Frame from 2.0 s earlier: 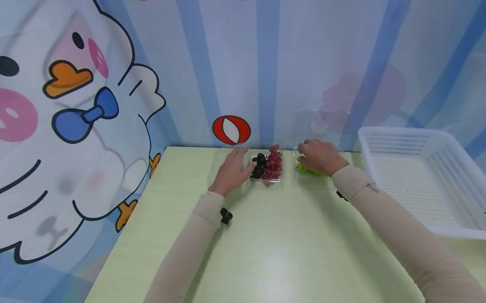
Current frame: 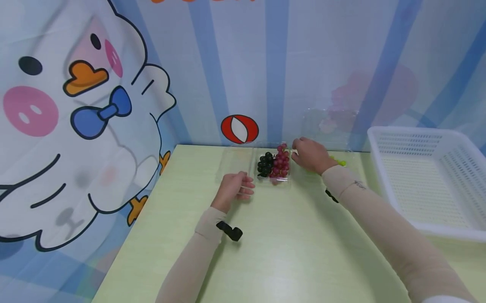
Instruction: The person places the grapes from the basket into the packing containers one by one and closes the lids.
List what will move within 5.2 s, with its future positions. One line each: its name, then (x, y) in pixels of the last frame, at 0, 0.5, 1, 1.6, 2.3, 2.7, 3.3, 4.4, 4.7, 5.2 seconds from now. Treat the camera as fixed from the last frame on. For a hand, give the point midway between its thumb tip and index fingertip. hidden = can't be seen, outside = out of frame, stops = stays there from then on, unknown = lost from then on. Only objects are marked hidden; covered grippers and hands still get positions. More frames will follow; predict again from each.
left hand: (249, 175) (247, 180) (239, 175) (233, 171) (232, 162) (235, 156) (245, 154) (255, 160) (257, 161) (260, 164)

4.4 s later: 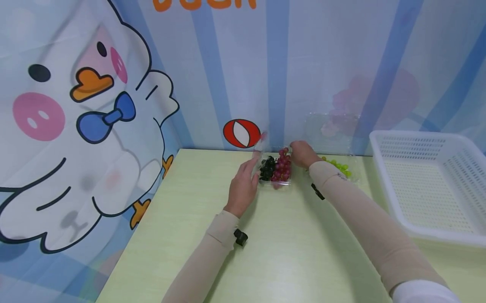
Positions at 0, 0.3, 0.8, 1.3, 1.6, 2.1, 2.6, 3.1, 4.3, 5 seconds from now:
left hand: (257, 164) (259, 165) (262, 168) (263, 169) (264, 170) stops

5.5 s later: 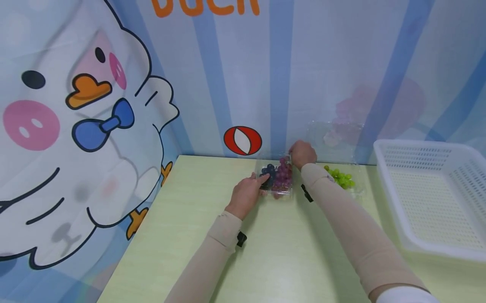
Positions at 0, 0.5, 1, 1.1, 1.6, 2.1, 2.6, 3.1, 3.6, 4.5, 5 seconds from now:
right hand: (287, 152) (287, 152) (286, 152) (286, 153) (285, 154) (286, 159) (286, 164) (287, 169) (288, 172) (288, 174) (290, 179)

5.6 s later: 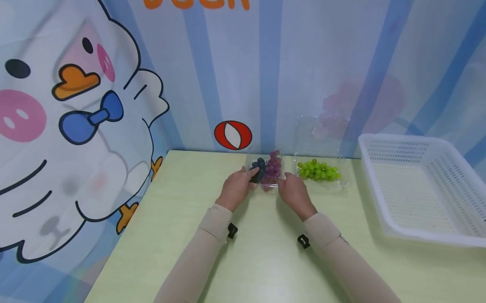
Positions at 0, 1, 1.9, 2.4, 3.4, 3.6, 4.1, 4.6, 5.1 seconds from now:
right hand: (280, 174) (275, 183) stops

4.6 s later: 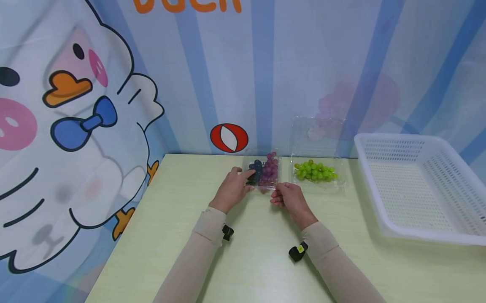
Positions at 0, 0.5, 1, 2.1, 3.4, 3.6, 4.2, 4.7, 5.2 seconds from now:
left hand: (253, 177) (253, 177) (253, 177) (259, 168) (270, 160) (271, 157) (274, 149) (277, 144) (279, 139)
right hand: (271, 185) (271, 185) (272, 185) (281, 186) (307, 186) (312, 186) (320, 185) (323, 185) (326, 185)

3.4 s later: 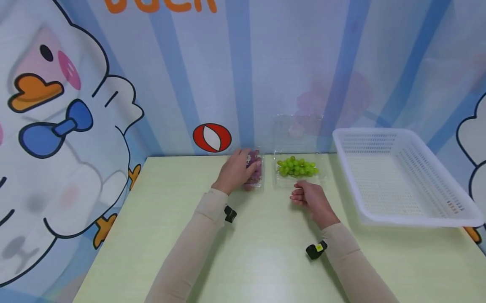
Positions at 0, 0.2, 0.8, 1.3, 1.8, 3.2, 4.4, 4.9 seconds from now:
left hand: (254, 157) (254, 155) (257, 147) (260, 142) (262, 137) (269, 131) stops
right hand: (290, 181) (295, 181) (303, 180) (306, 179) (309, 180) (313, 177) stops

